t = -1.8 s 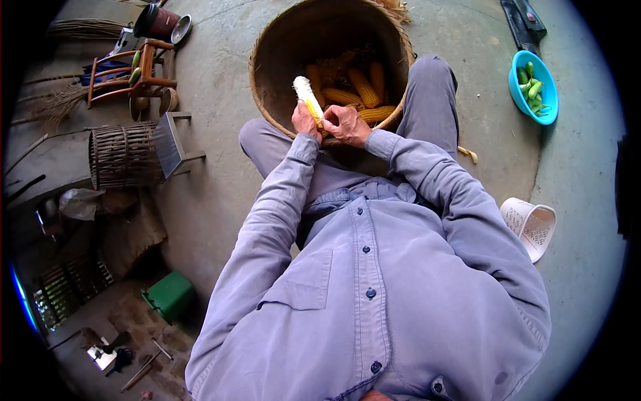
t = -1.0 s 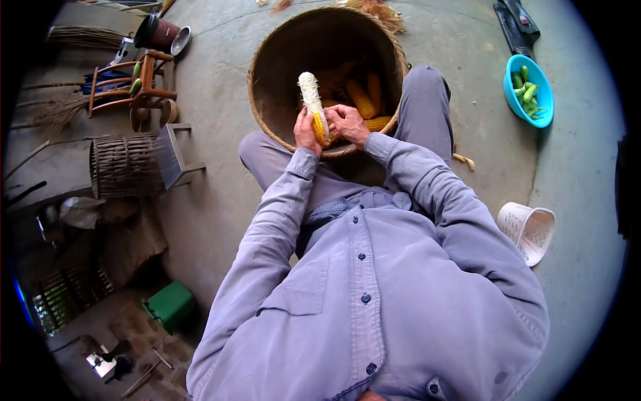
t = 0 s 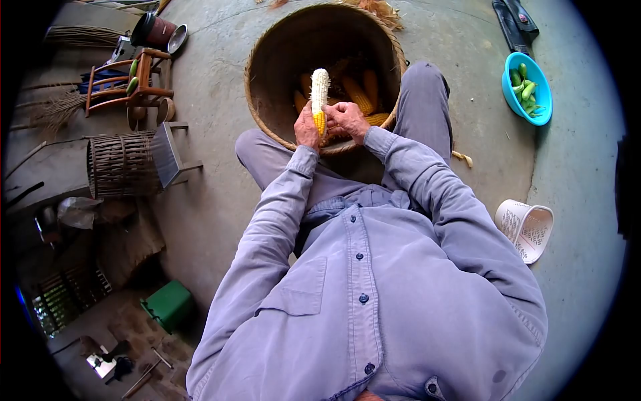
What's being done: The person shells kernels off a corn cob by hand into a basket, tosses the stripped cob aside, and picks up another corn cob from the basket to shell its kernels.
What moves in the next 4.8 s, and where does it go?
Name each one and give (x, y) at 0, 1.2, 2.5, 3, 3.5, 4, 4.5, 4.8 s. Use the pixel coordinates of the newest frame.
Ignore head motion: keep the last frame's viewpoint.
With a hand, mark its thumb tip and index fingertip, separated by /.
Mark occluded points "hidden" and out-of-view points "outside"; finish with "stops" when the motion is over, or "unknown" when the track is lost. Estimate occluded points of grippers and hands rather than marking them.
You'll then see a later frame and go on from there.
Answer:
right hand: (325, 108)/(326, 113) (323, 114)/(325, 115) (325, 114)/(326, 117) (322, 116)/(324, 118) stops

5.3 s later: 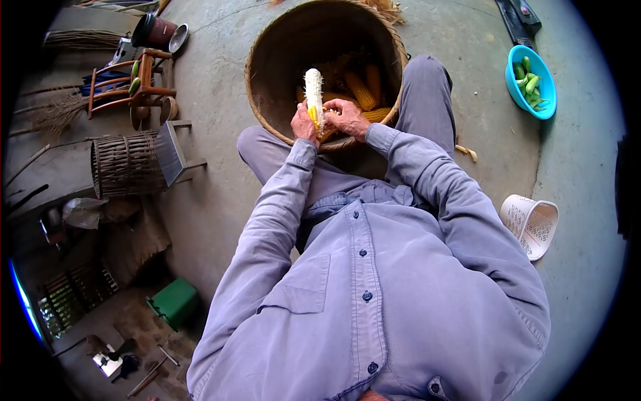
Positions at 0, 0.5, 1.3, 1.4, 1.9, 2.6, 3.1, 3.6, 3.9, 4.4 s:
right hand: (321, 116)/(322, 109) (322, 120)/(322, 108) (327, 100)/(328, 104) (325, 103)/(327, 105) (325, 105)/(325, 105) stops

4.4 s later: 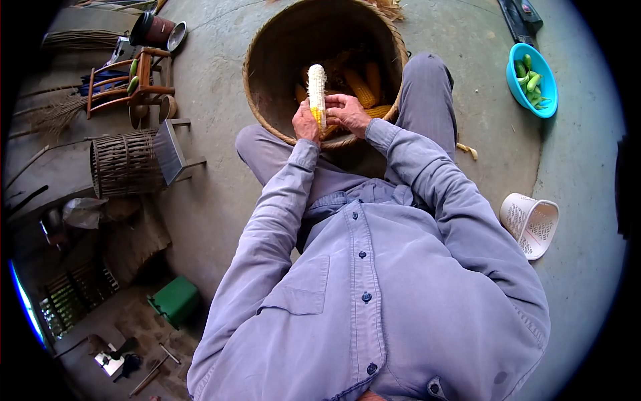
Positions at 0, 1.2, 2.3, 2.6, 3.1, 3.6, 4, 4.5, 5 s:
partly shelled corn cob: (317, 96) (315, 97) (311, 99) (310, 98) (308, 100) (308, 102) (305, 101) (303, 104) (301, 107)
left hand: (304, 101)/(318, 97) (302, 101)/(315, 98) (299, 102)/(314, 102) (299, 103)/(313, 101) (300, 102)/(315, 102) (299, 103)/(313, 102) (298, 104)/(311, 104) (296, 106)/(309, 104) (291, 108)/(303, 104)
right hand: (323, 108)/(322, 102) (319, 114)/(321, 102) (320, 117)/(321, 104) (317, 121)/(319, 102) (316, 124)/(318, 106) (320, 121)/(319, 104) (316, 123)/(316, 107) (316, 126)/(316, 109) (328, 111)/(326, 105)

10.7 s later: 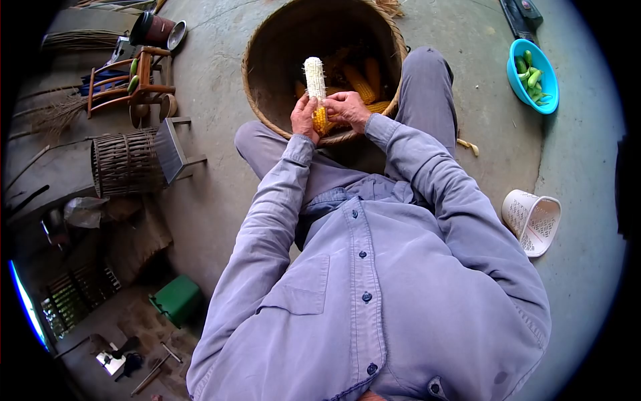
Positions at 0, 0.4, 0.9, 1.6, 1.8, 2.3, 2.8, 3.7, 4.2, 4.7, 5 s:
right hand: (323, 100)/(324, 102) (323, 101)/(324, 102) (322, 100)/(324, 102) (323, 103)/(323, 102) (323, 103)/(323, 102) (321, 106)/(322, 103) (320, 107)/(321, 103) (319, 109)/(320, 102) stops

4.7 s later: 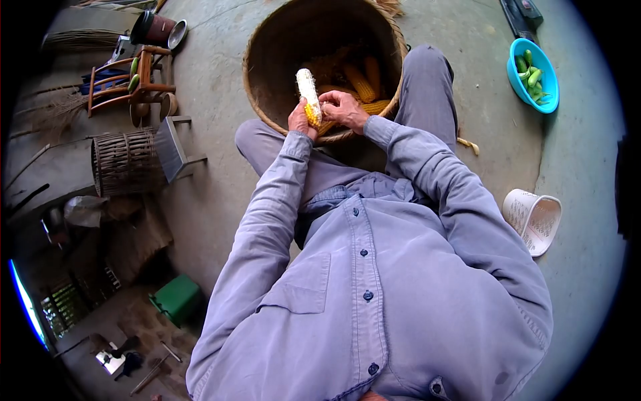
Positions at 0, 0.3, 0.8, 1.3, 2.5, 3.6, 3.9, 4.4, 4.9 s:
right hand: (319, 110)/(320, 102) (319, 112)/(319, 103) (318, 113)/(320, 108) (317, 114)/(319, 110) (317, 114)/(319, 112) (319, 114)/(320, 114) (326, 106)/(325, 107) (326, 99)/(328, 101) (320, 99)/(324, 103)

